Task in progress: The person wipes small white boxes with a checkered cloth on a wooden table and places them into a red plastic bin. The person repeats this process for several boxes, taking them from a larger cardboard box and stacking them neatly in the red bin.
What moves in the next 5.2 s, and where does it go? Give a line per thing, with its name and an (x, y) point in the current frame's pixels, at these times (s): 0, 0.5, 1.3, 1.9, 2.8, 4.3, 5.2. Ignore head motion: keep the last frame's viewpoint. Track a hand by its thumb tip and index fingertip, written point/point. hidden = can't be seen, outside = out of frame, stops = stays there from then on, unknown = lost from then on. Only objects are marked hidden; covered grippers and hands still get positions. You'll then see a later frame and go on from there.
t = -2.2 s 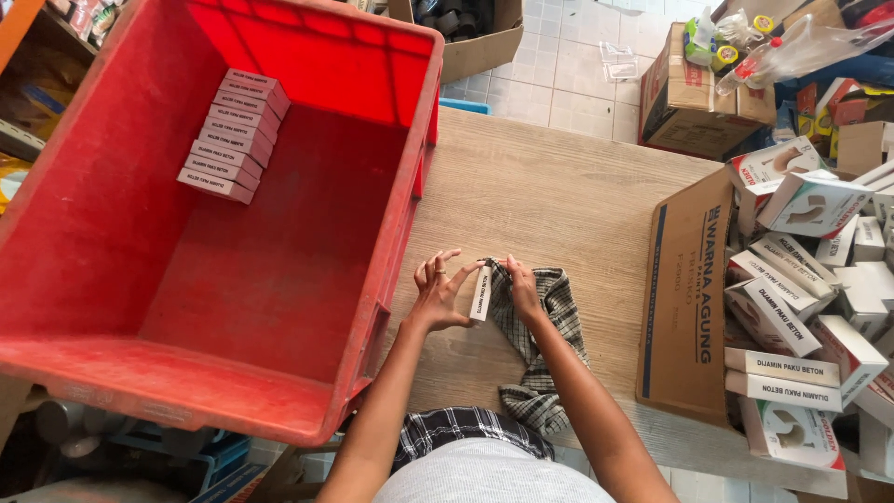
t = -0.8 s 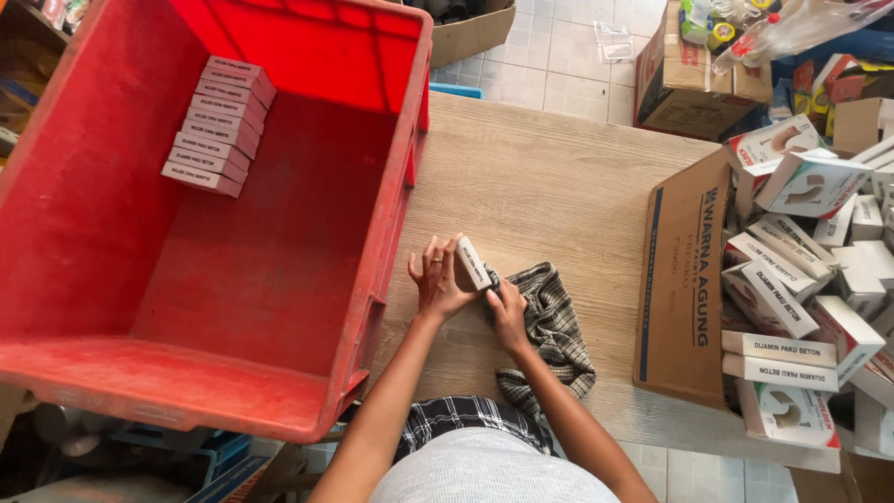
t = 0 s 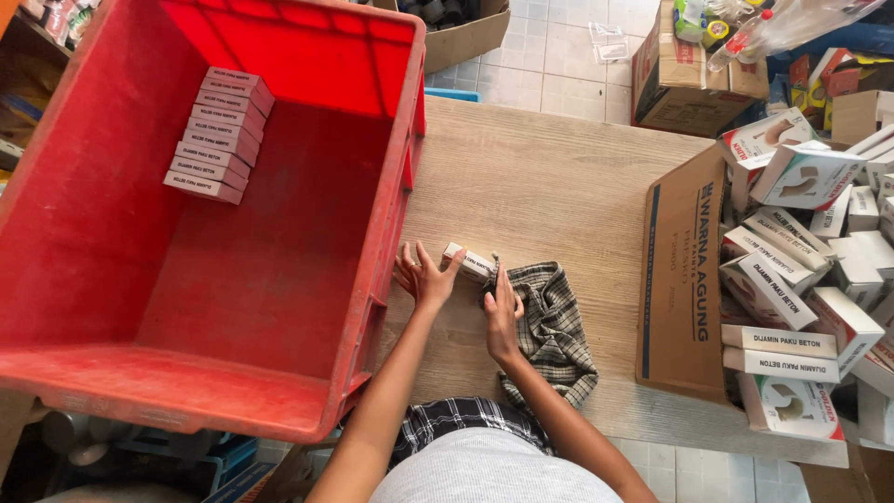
small white box: (471, 263) (474, 262) (475, 264) (468, 258) (481, 264) (131, 166) (193, 202)
checkered cloth: (553, 333) (553, 330) (552, 330) (554, 331) (513, 264) stops
left hand: (465, 254)/(420, 244) (470, 252)/(437, 247) (469, 253)/(440, 244) (461, 253)/(450, 242) (447, 228)/(460, 248) outside (113, 184)/(143, 191)
right hand: (486, 292)/(498, 267) (488, 290)/(501, 266) (467, 299)/(502, 268) (466, 292)/(478, 254) (512, 260)/(506, 262) (130, 203)/(140, 154) (182, 209)/(190, 209)

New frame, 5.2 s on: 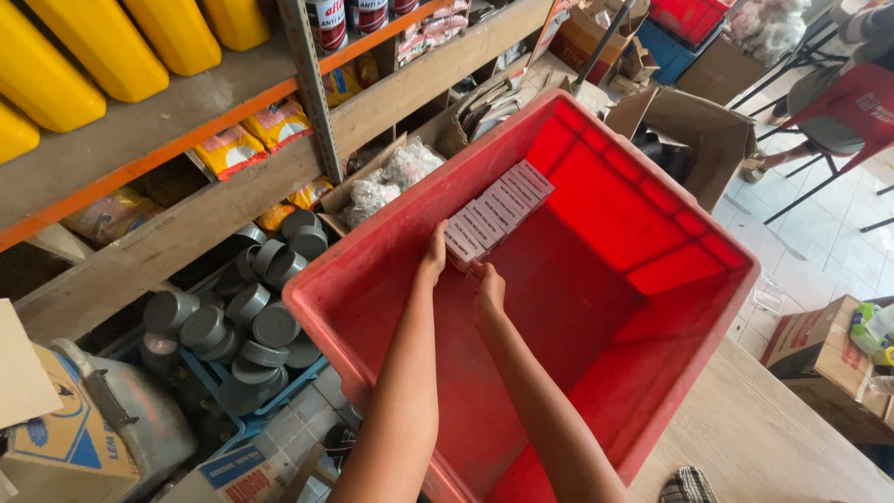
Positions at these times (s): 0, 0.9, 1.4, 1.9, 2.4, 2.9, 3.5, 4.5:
left hand: (446, 214)/(440, 221) (460, 213)/(447, 227) (454, 207)/(438, 227) (457, 205)/(446, 228) (562, 265)/(531, 256) outside outside outside
right hand: (478, 264)/(471, 260) (502, 261)/(474, 264) (498, 254)/(474, 263) (489, 258)/(475, 265) (514, 300)/(521, 299) outside outside outside

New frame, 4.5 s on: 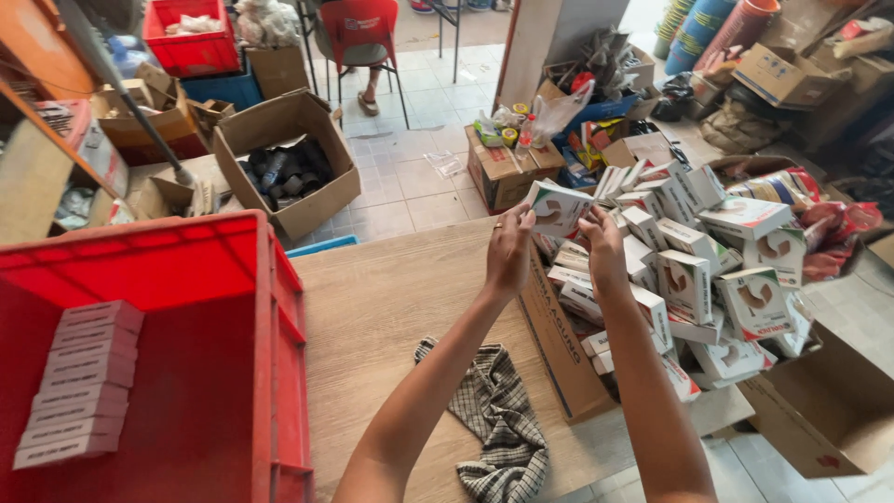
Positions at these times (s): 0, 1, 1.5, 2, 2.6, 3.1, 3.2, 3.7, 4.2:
checkered cloth: (496, 416) (496, 416) (496, 416) (496, 416) (468, 412) stops
small white box: (557, 211) (388, 366) (386, 387) (389, 392) (392, 397) stops
left hand: (531, 216)/(531, 208) (360, 352)/(357, 352) (367, 398)/(378, 402) (391, 424)/(352, 409) (390, 433)/(372, 374) stops
right hand: (580, 219)/(589, 204) (416, 381)/(412, 358) (377, 375)/(370, 361) (382, 370)/(376, 357) (382, 396)/(373, 393) (377, 438)/(369, 406) (387, 443)/(375, 411) (394, 406)/(387, 377) (384, 420)/(377, 391)

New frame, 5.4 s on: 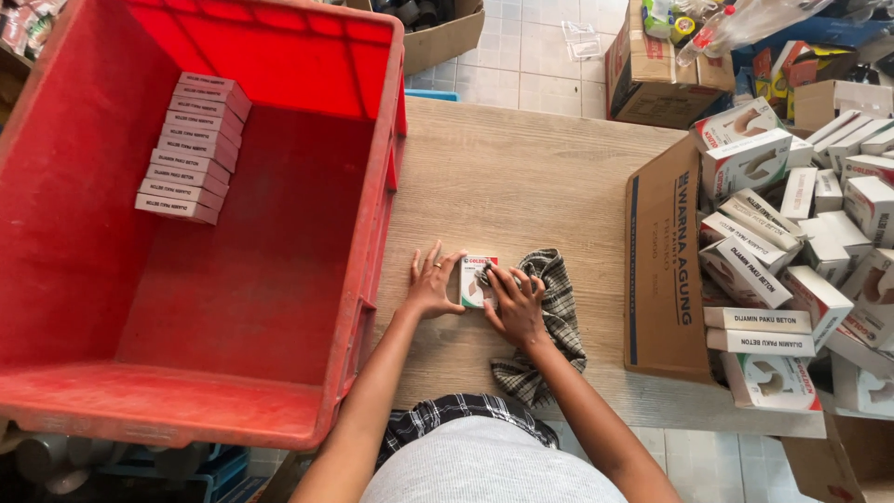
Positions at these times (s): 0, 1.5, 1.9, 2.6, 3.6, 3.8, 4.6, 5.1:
right hand: (485, 302)/(489, 273) (483, 300)/(480, 270) (489, 315)/(479, 288) (486, 306)/(483, 278) (458, 321)/(455, 284) (480, 293)/(484, 261) (484, 317)/(488, 281) (474, 310)/(478, 273)

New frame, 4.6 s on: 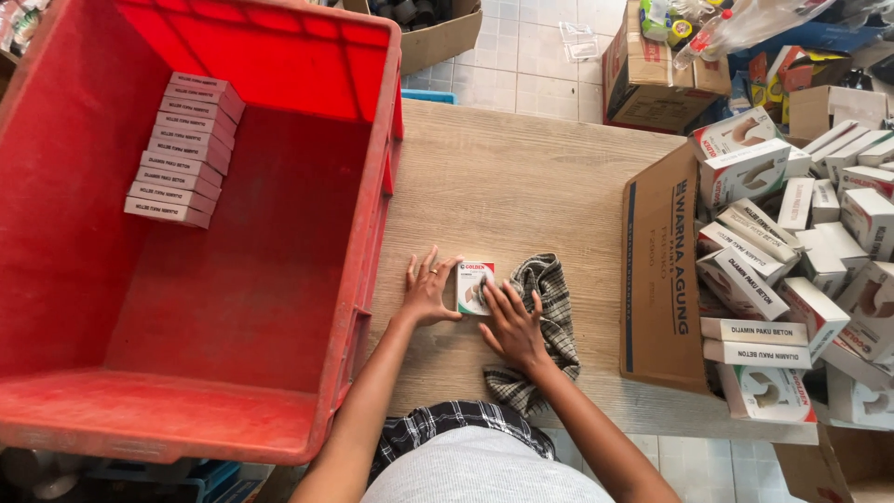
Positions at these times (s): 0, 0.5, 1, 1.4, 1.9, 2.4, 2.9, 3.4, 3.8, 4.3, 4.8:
checkered cloth: (546, 328) (544, 328) (547, 334) (542, 353) (547, 340) (545, 336) (544, 337) (545, 337) (544, 335) stops
small white box: (475, 288) (476, 289) (476, 290) (497, 290) (480, 289) (485, 286) (481, 287) (484, 287) (484, 285) (475, 287) (466, 293)
left hand: (459, 321)/(462, 258) (458, 322)/(460, 258) (467, 326)/(462, 257) (505, 326)/(503, 257) (480, 325)/(482, 263) (477, 323)/(481, 260) (474, 322)/(478, 261) (475, 321)/(480, 259) (476, 321)/(479, 259) (466, 321)/(469, 260) (449, 326)/(448, 268)
right hand: (480, 325)/(484, 289) (469, 317)/(473, 281) (492, 322)/(481, 310) (541, 298)/(538, 293) (489, 296)/(480, 281) (490, 319)/(479, 300) (486, 330)/(473, 308) (490, 327)/(477, 305) (486, 337)/(477, 307) (478, 338)/(467, 310) (458, 343)/(451, 309)

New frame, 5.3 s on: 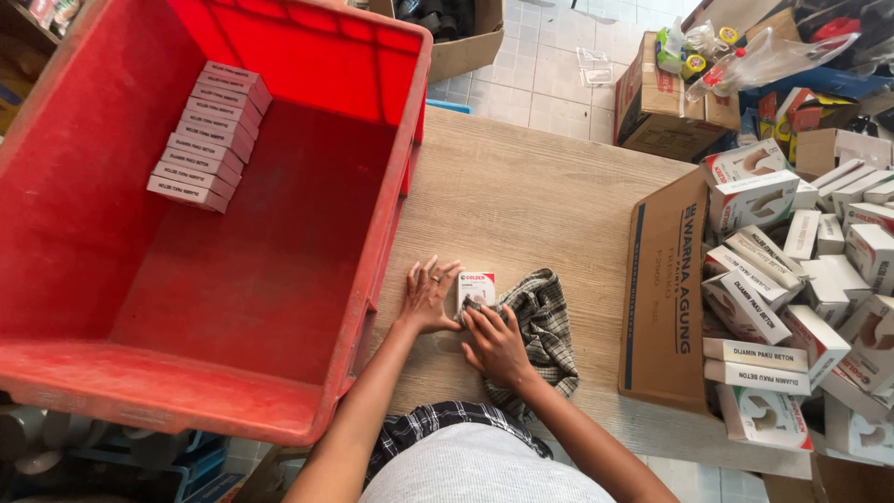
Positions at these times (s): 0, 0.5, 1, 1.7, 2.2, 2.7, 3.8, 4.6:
right hand: (463, 345)/(463, 314) (466, 331)/(465, 302) (472, 315)/(477, 281) (467, 333)/(460, 306) (492, 331)/(492, 300) (478, 316)/(486, 284) (487, 268)/(477, 270) (517, 279)/(510, 260)

